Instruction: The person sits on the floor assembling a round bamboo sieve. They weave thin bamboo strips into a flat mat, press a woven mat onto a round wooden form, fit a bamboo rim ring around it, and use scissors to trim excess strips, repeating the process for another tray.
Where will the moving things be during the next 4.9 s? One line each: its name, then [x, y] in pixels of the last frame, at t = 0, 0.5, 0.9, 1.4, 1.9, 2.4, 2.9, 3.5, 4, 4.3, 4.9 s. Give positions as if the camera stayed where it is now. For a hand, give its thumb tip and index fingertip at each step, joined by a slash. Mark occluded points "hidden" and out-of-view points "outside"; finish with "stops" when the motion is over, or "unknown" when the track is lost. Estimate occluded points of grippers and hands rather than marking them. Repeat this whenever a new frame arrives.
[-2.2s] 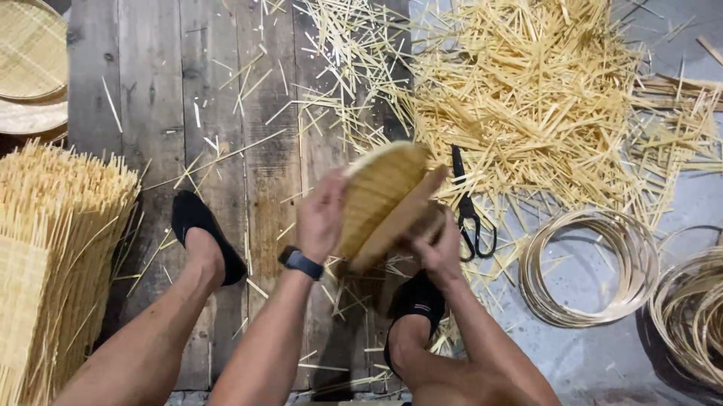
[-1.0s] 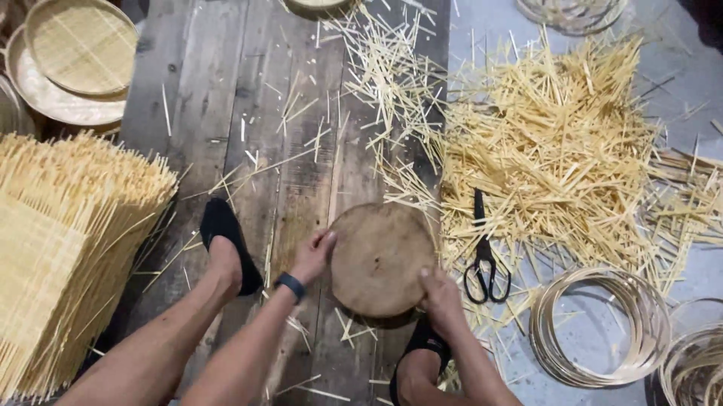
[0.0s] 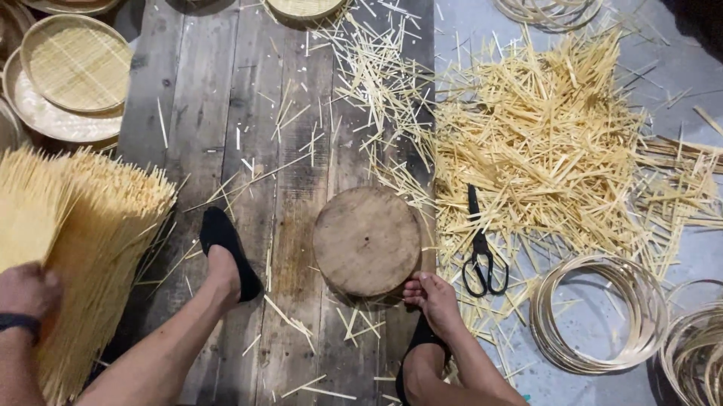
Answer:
square woven bamboo mat: [25, 231] [73, 246] [80, 241] [86, 246] [368, 235] [378, 234] [379, 237] [373, 230] [384, 231] [377, 233] [383, 229]
left hand: [143, 289]/[96, 260] [162, 271]/[111, 255] [145, 267]/[110, 258] [133, 203]/[110, 169] [352, 302]/[378, 286] [351, 256]/[327, 229] [359, 261]/[352, 232] [369, 281]/[382, 243] [377, 281]/[394, 247] [379, 293]/[390, 249] [382, 296]/[394, 249]
right hand: [425, 275]/[413, 278] [423, 276]/[415, 280] [423, 274]/[414, 277] [422, 274]/[413, 275] [443, 253]/[445, 255] [447, 245]/[470, 228] [414, 262]/[433, 241] [382, 223]/[391, 181] [555, 298]/[596, 302] [568, 335]/[599, 321] [608, 320]/[640, 316]

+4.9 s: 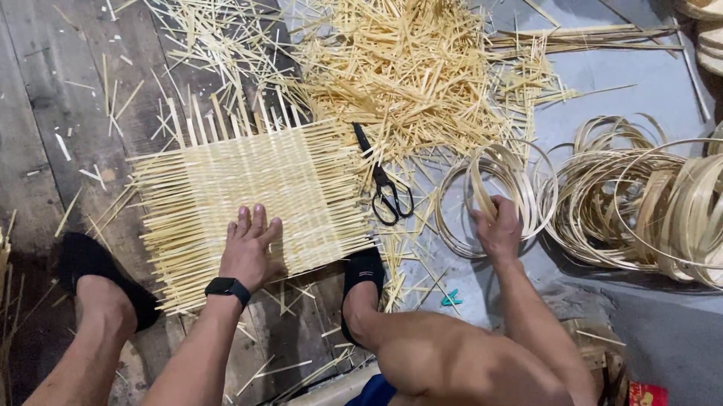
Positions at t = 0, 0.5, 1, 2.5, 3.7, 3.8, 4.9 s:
square woven bamboo mat: [258, 203] [258, 203] [265, 208] [253, 209] [253, 209] [253, 209] [256, 175]
bamboo rim ring: [503, 192] [506, 187] [461, 111] [266, 221] [266, 215] [266, 211] [264, 187]
left hand: [282, 270]/[278, 219] [284, 267]/[280, 219] [310, 248]/[285, 209] [183, 216]/[179, 210] [203, 224]/[198, 220] [204, 227]/[200, 224] [243, 141]/[246, 146]
right hand: [473, 211]/[492, 199] [493, 208]/[506, 195] [455, 186]/[462, 180] [312, 177]/[316, 170] [315, 184]/[320, 178] [316, 186]/[320, 182] [246, 249]/[233, 227]

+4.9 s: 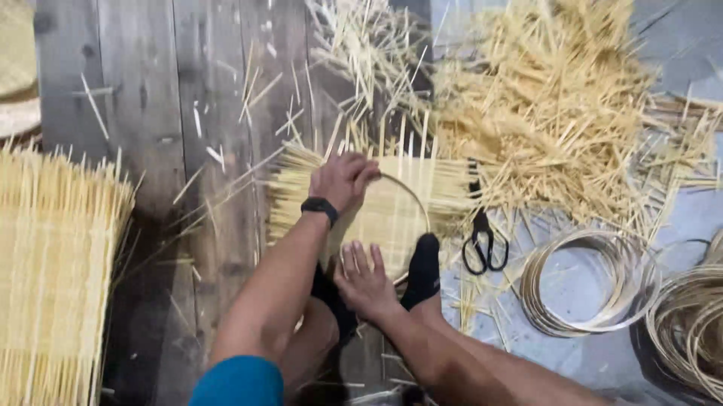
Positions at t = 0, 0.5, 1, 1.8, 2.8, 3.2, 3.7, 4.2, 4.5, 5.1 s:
square woven bamboo mat: [375, 217] [366, 234] [360, 237] [357, 240] [376, 215] [380, 248] [368, 225] [368, 234] [365, 224] [370, 227]
bamboo rim ring: [378, 229] [367, 238] [361, 239] [360, 242] [376, 236] [375, 247] [367, 230] [369, 237] [366, 227] [369, 230]
black scissors: [480, 223] [480, 223] [480, 223] [480, 223] [468, 224] [461, 232] [481, 257] [435, 231] [444, 238] [429, 218]
left hand: [372, 180]/[372, 183] [368, 176]/[363, 173] [371, 168]/[359, 176] [325, 183]/[317, 180] [378, 286]/[381, 276] [386, 295]/[390, 216] [395, 253]/[381, 194] [402, 255]/[379, 204] [394, 236]/[350, 194] [394, 243]/[360, 197]
right hand: [343, 284]/[339, 260] [375, 176]/[380, 171] [395, 178]/[399, 180] [340, 163]/[353, 172] [471, 253]/[473, 249] [463, 266]/[481, 249] [477, 285]/[488, 286] [444, 261]/[464, 237] [456, 266]/[471, 254] [445, 243]/[466, 230]

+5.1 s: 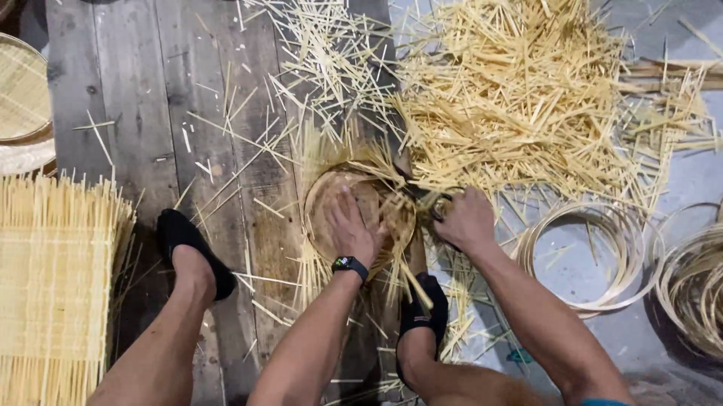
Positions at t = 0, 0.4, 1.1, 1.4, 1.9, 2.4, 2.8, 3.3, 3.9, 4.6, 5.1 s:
round wooden form: [357, 217] [360, 214] [361, 223] [362, 227] [363, 232] [359, 229] [363, 235] [363, 233] [362, 236] stops
square woven bamboo mat: [357, 214] [360, 212] [357, 219] [357, 224] [359, 229] [354, 225] [358, 230] [359, 229] [358, 233] [358, 234] [358, 239]
bamboo rim ring: [358, 218] [360, 215] [361, 223] [362, 227] [363, 232] [359, 229] [363, 235] [363, 233] [362, 236] stops
black scissors: [427, 198] [439, 196] [436, 192] [403, 185] [403, 190] [401, 186] [400, 187] [400, 188] [425, 198] [401, 191] [397, 196]
left hand: [387, 227]/[343, 185] [383, 235]/[356, 184] [369, 247]/[362, 193] [368, 243]/[366, 198] [357, 246]/[378, 215] [387, 256]/[367, 206] [376, 266]/[381, 215] [387, 248]/[343, 197] [374, 258]/[343, 200] [368, 261]/[358, 204] [392, 253]/[372, 213]
right hand: [442, 222]/[463, 206] [454, 220]/[471, 203] [458, 207]/[469, 203] [433, 198]/[448, 184] [440, 211]/[447, 196] [437, 206]/[440, 192] [430, 209]/[444, 200] [432, 201]/[446, 187] [451, 204]/[463, 201] [426, 200]/[445, 189] [427, 208]/[441, 203]

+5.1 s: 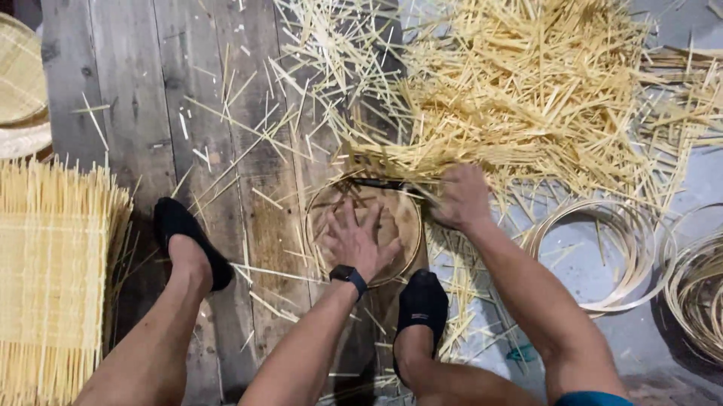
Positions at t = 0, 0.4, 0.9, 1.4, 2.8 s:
round wooden form: [365, 232] [365, 231] [363, 236] [363, 237] [366, 257]
square woven bamboo mat: [364, 230] [365, 229] [363, 234] [363, 237] [366, 257]
bamboo rim ring: [365, 232] [365, 231] [363, 236] [363, 237] [365, 254]
black scissors: [404, 186] [415, 185] [436, 207] [505, 167] [476, 203]
left hand: [398, 246]/[378, 204] [393, 259]/[390, 220] [380, 272]/[389, 233] [369, 249]/[384, 241] [381, 196]/[368, 194]
right hand: [435, 200]/[449, 196] [453, 196]/[466, 188] [436, 184]/[440, 178] [497, 203]/[505, 206] [415, 232]/[420, 225]

